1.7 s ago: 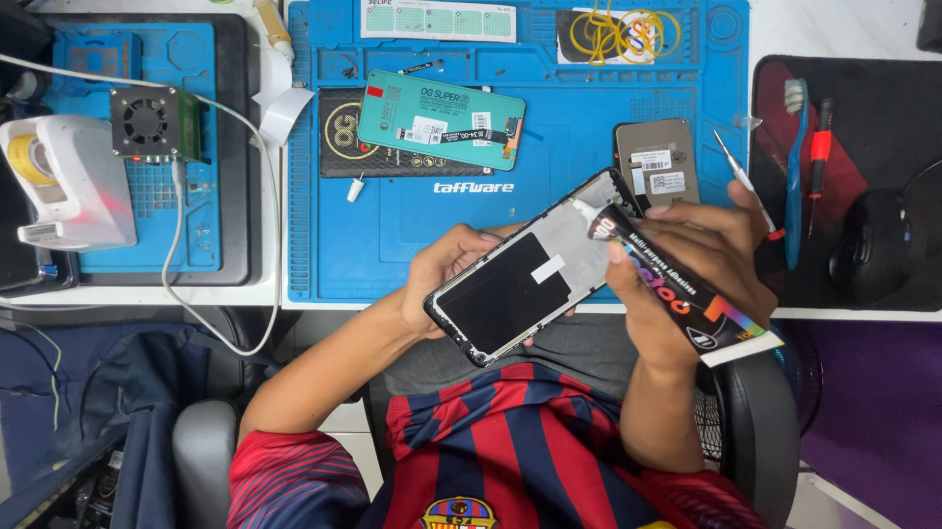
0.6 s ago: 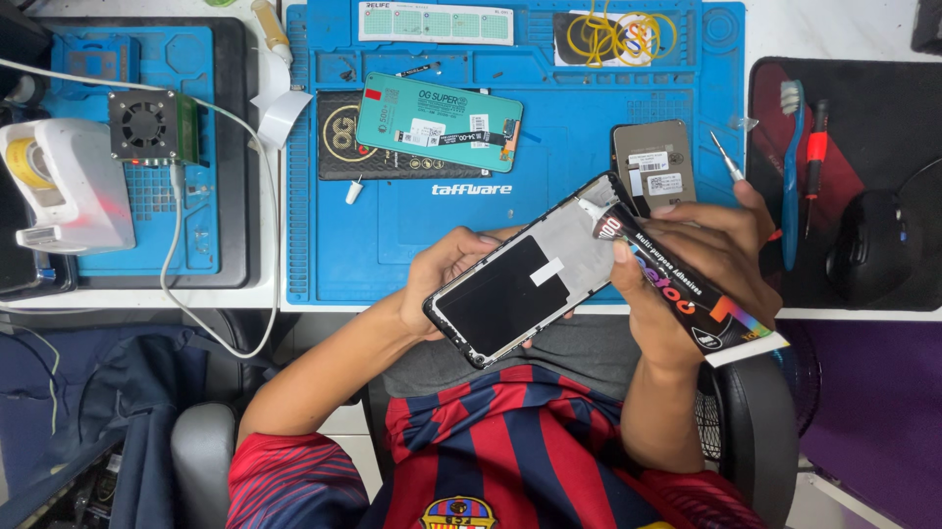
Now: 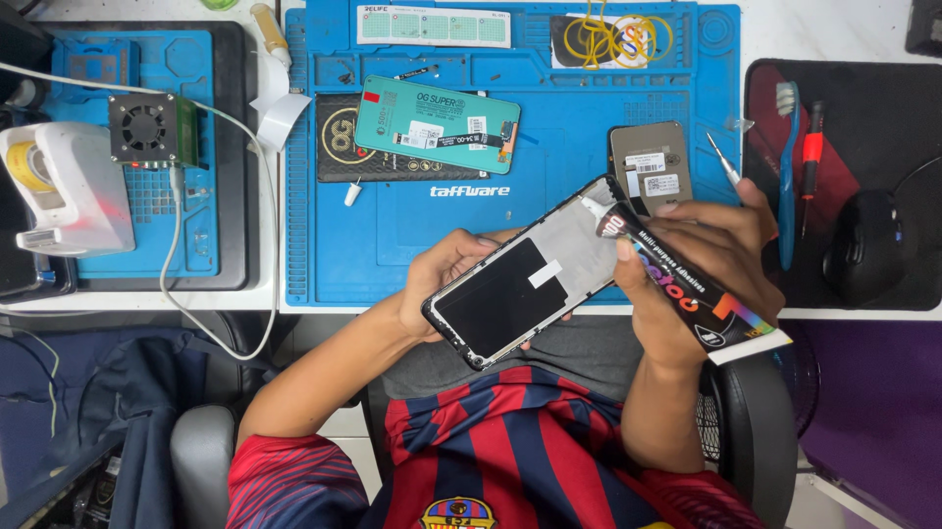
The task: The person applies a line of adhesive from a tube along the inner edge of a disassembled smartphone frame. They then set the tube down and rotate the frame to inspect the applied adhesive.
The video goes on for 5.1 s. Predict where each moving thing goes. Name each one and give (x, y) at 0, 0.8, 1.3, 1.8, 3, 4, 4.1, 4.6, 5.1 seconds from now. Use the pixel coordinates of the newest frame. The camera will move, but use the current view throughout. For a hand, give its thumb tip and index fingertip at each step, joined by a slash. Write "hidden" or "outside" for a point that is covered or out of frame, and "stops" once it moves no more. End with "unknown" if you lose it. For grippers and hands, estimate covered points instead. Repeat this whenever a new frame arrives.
black adhesive tube: (687, 285) (700, 279) (694, 279) (701, 279) (707, 275) (708, 277) (705, 277) (712, 280) (718, 282)
right hand: (615, 232)/(648, 232) (628, 233)/(663, 230) (626, 228)/(655, 230) (627, 229)/(666, 225) (636, 229)/(676, 225) (637, 229)/(678, 225) (636, 228)/(677, 224) (642, 230)/(682, 227) (648, 233)/(687, 229)

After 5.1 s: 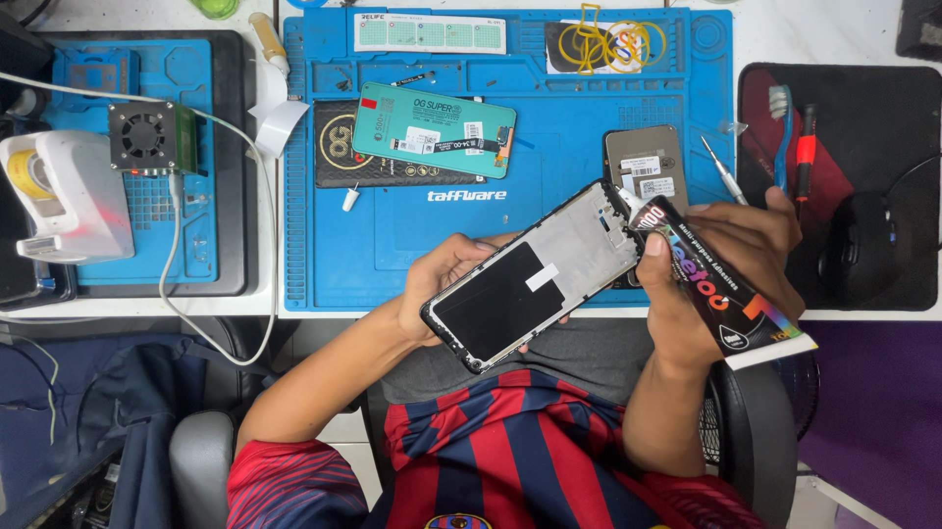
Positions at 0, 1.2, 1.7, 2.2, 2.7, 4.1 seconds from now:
smartphone frame: (530, 276) (462, 284) stops
black adhesive tube: (717, 282) (781, 159) (761, 151) (764, 153) (763, 160) (766, 176)
left hand: (485, 245)/(564, 244) (417, 228)/(497, 246) (420, 228)/(494, 247) (423, 227)/(497, 248) (425, 230)/(507, 251) (424, 232)/(509, 253)
right hand: (647, 233)/(686, 230) (678, 207)/(685, 179) (651, 185)/(642, 160) (645, 182)/(642, 161) (646, 188)/(646, 166) (646, 211)/(651, 182)

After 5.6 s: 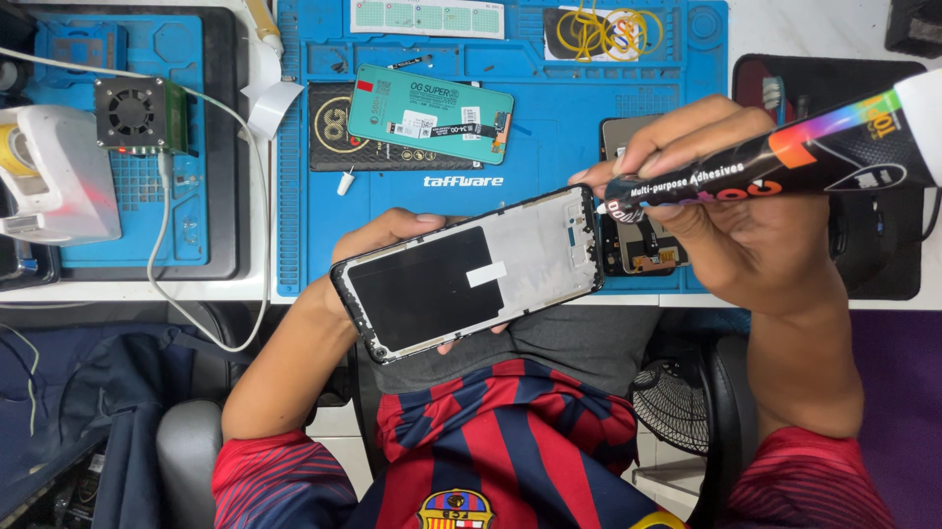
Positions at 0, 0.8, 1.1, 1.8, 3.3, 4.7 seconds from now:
black adhesive tube: (777, 162) (770, 179) (772, 175) (770, 201) (769, 199) (750, 230)
right hand: (650, 196)/(656, 166) (649, 215)/(652, 185) (650, 204)/(653, 178) (648, 232)/(652, 201) (647, 235)/(653, 209) (645, 263)/(636, 245)

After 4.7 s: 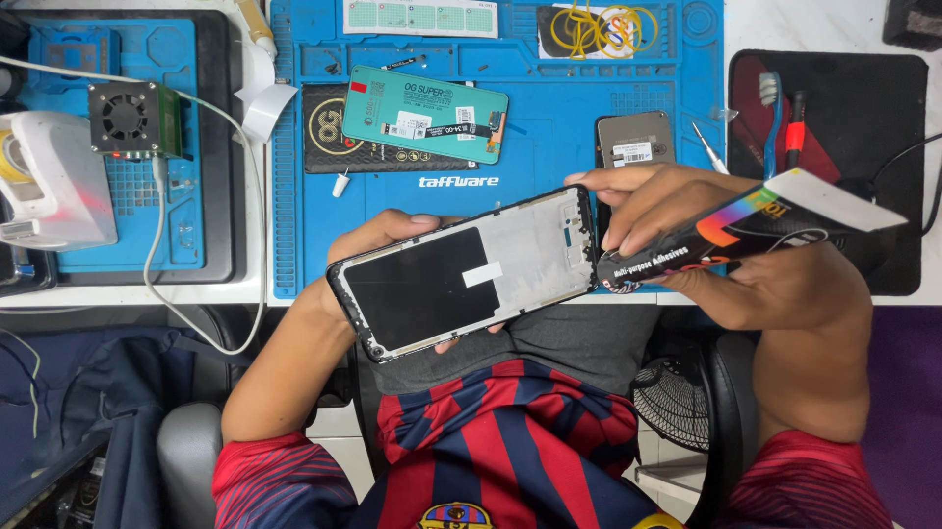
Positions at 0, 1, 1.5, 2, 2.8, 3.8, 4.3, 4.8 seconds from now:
smartphone frame: (464, 273) (465, 273) (464, 274) (464, 274) (464, 276) (463, 272) (450, 244) (479, 213)
black adhesive tube: (743, 232) (737, 233) (745, 221) (743, 228) (747, 222) (792, 156) hidden hidden
left hand: (421, 218)/(507, 241) (423, 217)/(510, 240) (423, 219)/(510, 240) (422, 218)/(508, 241) (422, 219)/(508, 243) (417, 217)/(503, 241) (399, 194)/(480, 221) (424, 197)/(497, 176)
right hand: (640, 266)/(630, 249) (639, 271)/(627, 250) (649, 261)/(635, 244) (645, 261)/(628, 242) (646, 254)/(633, 235) (678, 198)/(683, 170) outside/(929, 90) outside

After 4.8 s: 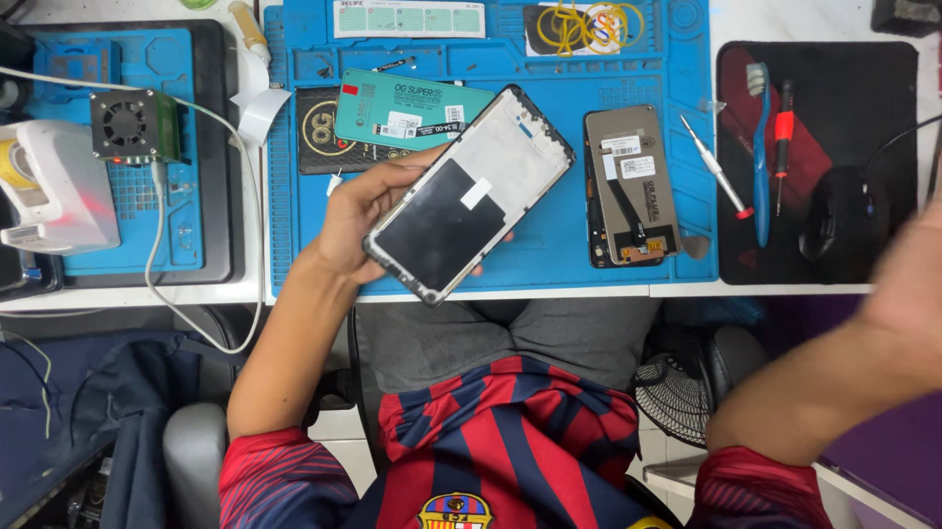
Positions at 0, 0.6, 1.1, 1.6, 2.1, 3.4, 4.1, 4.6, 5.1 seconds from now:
smartphone frame: (468, 194) (495, 226) (505, 236) (511, 235) (503, 231) stops
black adhesive tube: hidden (835, 183) (822, 205) (840, 220) (853, 232) (546, 188) (481, 215) stops
small white tube cap: (334, 182) (334, 182) (334, 182) (334, 182) (334, 182) (365, 194) (457, 263) (455, 268) (453, 273)
left hand: (410, 170)/(483, 152) (484, 196)/(517, 184) (511, 239)/(529, 194) (490, 297)/(527, 179) (496, 288)/(520, 186) (357, 216)/(348, 199) (411, 287)/(409, 260) (408, 296)/(416, 265) (412, 297)/(417, 266)
right hand: outside (797, 186)/(758, 197) (790, 206)/(758, 207) (783, 214)/(757, 217) (802, 234)/(786, 225) (539, 205)/(522, 183) (513, 244)/(490, 203) (517, 250)/(493, 205) (514, 253)/(493, 205)

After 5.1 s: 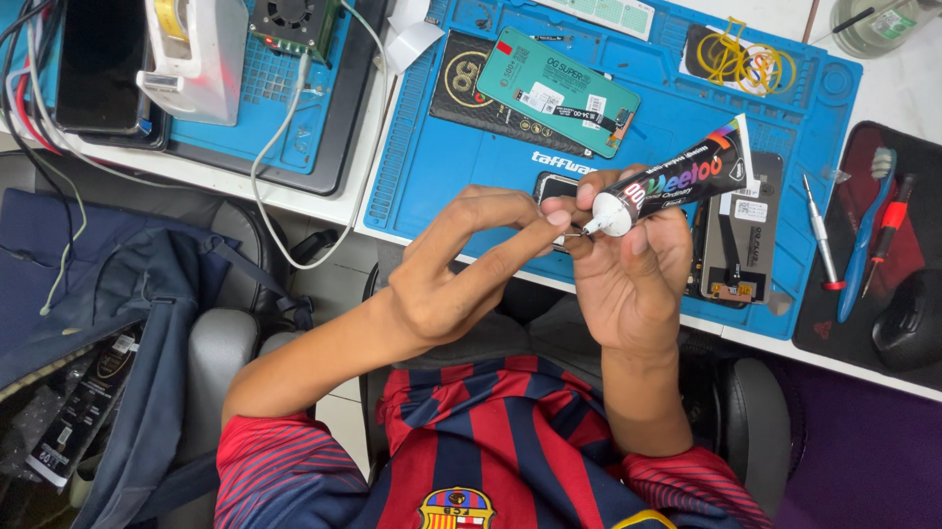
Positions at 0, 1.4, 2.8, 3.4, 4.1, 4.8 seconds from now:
smartphone frame: (580, 215) (580, 215) (592, 218) (605, 212) (634, 198) (582, 133)
black adhesive tube: (674, 179) (851, 214) (828, 121) (902, 113) stops
small white tube cap: (559, 240) (684, 190) (802, 172) (833, 176) stops
left hand: (510, 251)/(557, 214) (651, 196)/(657, 167) (522, 247)/(552, 124) (544, 254)/(577, 113) (608, 90)/(691, 182) (511, 161)/(632, 77)
right hand: (636, 234)/(617, 184) (708, 197)/(720, 174) (781, 157)/(822, 131) (625, 273)/(658, 157) (710, 238)/(725, 95) (583, 325)/(643, 289)

